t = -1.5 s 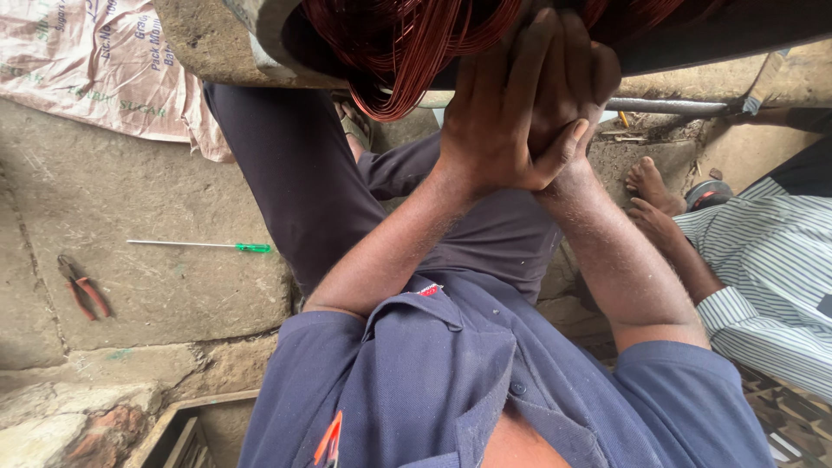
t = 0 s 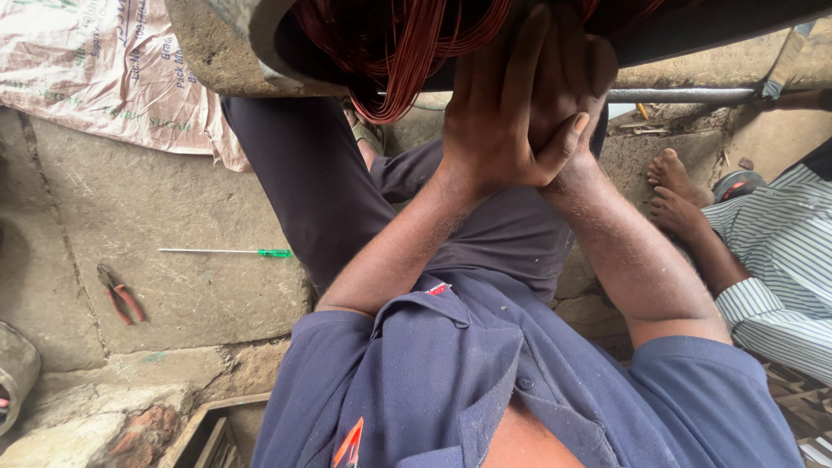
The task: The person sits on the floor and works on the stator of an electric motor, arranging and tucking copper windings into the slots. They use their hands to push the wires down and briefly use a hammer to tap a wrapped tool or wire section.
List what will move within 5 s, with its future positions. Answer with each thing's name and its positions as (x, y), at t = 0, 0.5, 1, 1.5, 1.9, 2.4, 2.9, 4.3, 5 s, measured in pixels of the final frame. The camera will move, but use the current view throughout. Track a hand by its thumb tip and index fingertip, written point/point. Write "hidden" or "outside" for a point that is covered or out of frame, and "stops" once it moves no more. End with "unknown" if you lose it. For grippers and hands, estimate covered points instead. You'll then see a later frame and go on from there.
right hand: (513, 59)/(528, 15) (512, 50)/(528, 0) (514, 52)/(534, 8) (513, 53)/(534, 9) (514, 54)/(534, 7) (513, 53)/(528, 19) (516, 55)/(530, 23) (519, 67)/(533, 34) (521, 63)/(531, 37)

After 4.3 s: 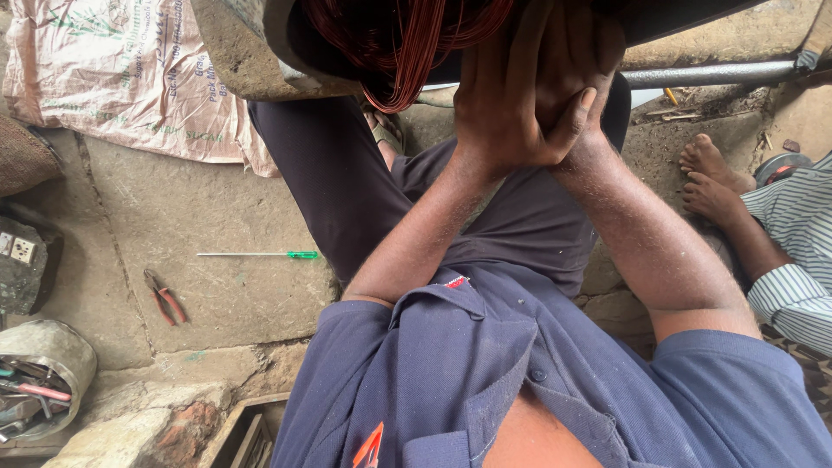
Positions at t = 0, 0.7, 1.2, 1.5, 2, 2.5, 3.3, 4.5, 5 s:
left hand: (589, 93)/(536, 5) (588, 90)/(536, 10) (583, 90)/(537, 13) (582, 91)/(535, 16) (582, 96)/(527, 19) (582, 94)/(533, 20) (592, 97)/(535, 9) (524, 122)/(494, 73) (508, 126)/(495, 71)
right hand: (521, 53)/(532, 18) (522, 49)/(530, 22) (532, 44)/(539, 30) (527, 54)/(540, 46) stops

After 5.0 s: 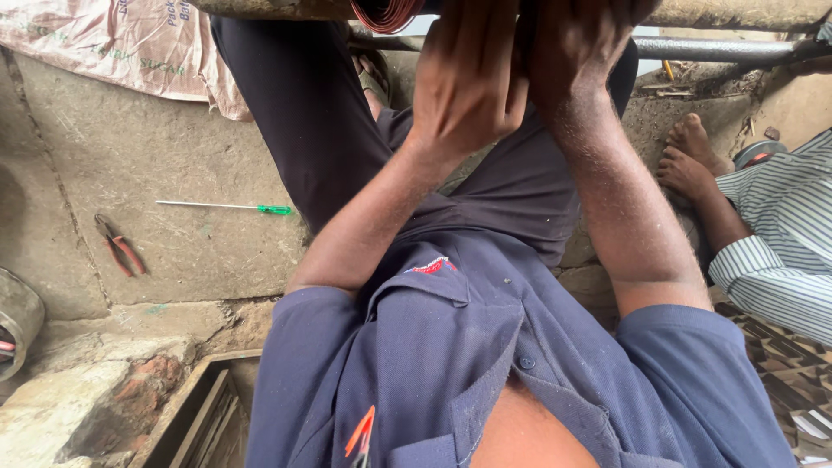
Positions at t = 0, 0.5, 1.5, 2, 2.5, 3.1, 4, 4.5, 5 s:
hammer with grey metal handle: hidden hidden hidden hidden hidden hidden (699, 160) (686, 89) (603, 45)
red and yellow tape-wrapped tool: hidden hidden hidden hidden hidden hidden (679, 153) (630, 83) (578, 47)
left hand: (514, 70)/outside (523, 72)/outside (472, 39)/outside (333, 8)/outside (471, 43)/outside (574, 44)/outside (542, 28)/outside unknown
right hand: (552, 4)/outside (571, 35)/(578, 14) (585, 178)/(595, 194) unknown

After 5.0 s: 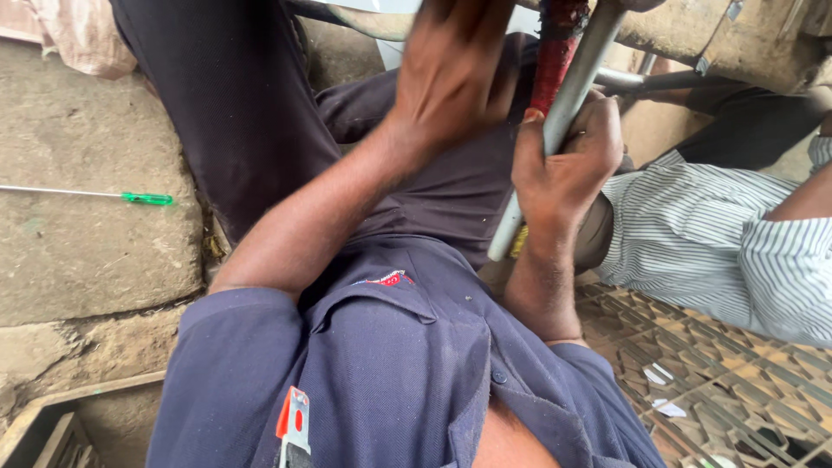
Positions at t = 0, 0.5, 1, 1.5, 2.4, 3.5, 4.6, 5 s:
hammer with grey metal handle: (577, 75) (600, 98) (660, 142) (657, 138) (632, 149) (758, 121) (753, 167) (621, 82)
red and yellow tape-wrapped tool: (551, 72) (564, 71) (554, 85) (557, 95) (544, 103) (543, 81) (544, 85) (533, 75)
right hand: (539, 114)/(561, 126) (568, 118)/(578, 121) (608, 166)/(611, 158) (597, 178)/(597, 156) (584, 190)/(580, 168) (655, 88)/(705, 39) (660, 138)/(745, 82) (607, 96)/(652, 36)

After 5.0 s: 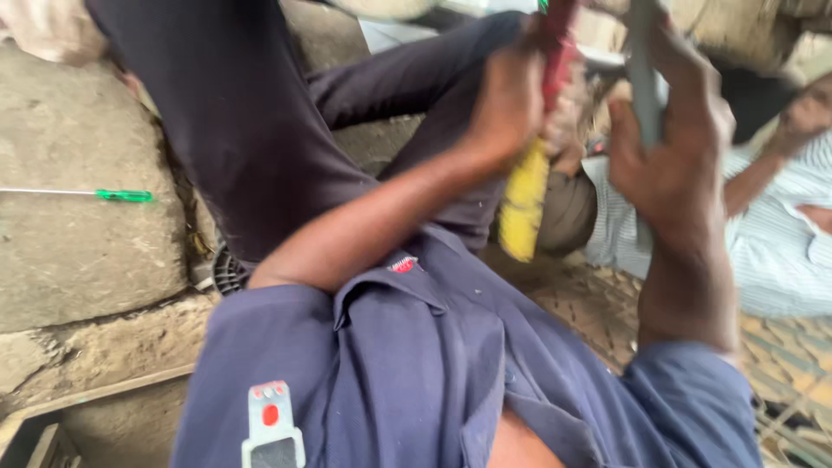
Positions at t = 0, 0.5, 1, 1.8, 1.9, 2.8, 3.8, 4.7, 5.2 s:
hammer with grey metal handle: (646, 81) (739, 115) (787, 165) (674, 100) (707, 119) (580, 194) (524, 181) hidden hidden
red and yellow tape-wrapped tool: (556, 72) (575, 78) (569, 87) (564, 84) (572, 77) (567, 187) (527, 161) hidden hidden
left hand: (552, 21)/(584, 65) (562, 19)/(596, 60) (552, 23)/(600, 72) (548, 17)/(579, 74) (553, 37)/(585, 93) outside outside unknown
right hand: (630, 94)/(681, 36) (697, 142)/(796, 96) (761, 156)/(737, 166) (696, 183)/(756, 126) (673, 178)/(730, 122) (546, 190)/(587, 182) (512, 176)/(517, 169) (631, 22)/outside outside

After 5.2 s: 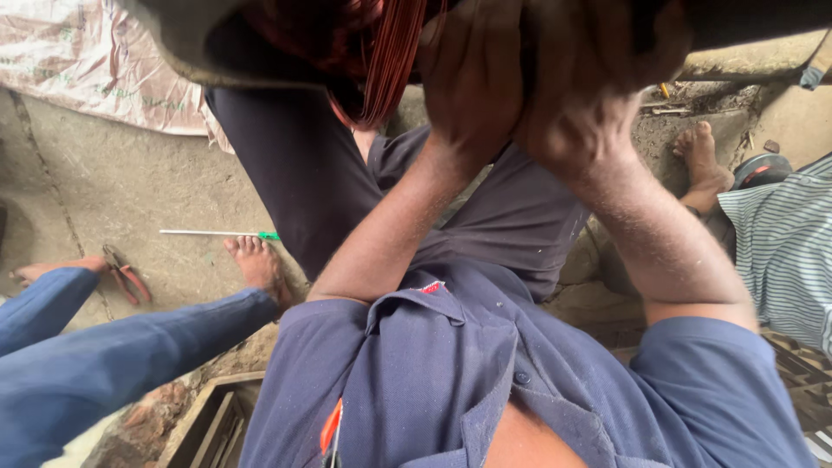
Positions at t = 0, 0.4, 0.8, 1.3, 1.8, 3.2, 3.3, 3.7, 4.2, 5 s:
left hand: (520, 29)/outside (522, 36)/outside (509, 43)/outside (510, 94)/(534, 69) (519, 79)/(525, 27) (520, 77)/(529, 28) (520, 83)/(533, 38) (562, 57)/(551, 7) (551, 46)/(544, 1) (553, 38)/outside
right hand: (538, 57)/(547, 2) (549, 63)/(552, 12) (557, 61)/(552, 23) (557, 64)/(556, 31) (554, 63)/(550, 48) (540, 61)/outside (541, 61)/outside (540, 27)/outside (532, 25)/outside (624, 77)/(641, 37)

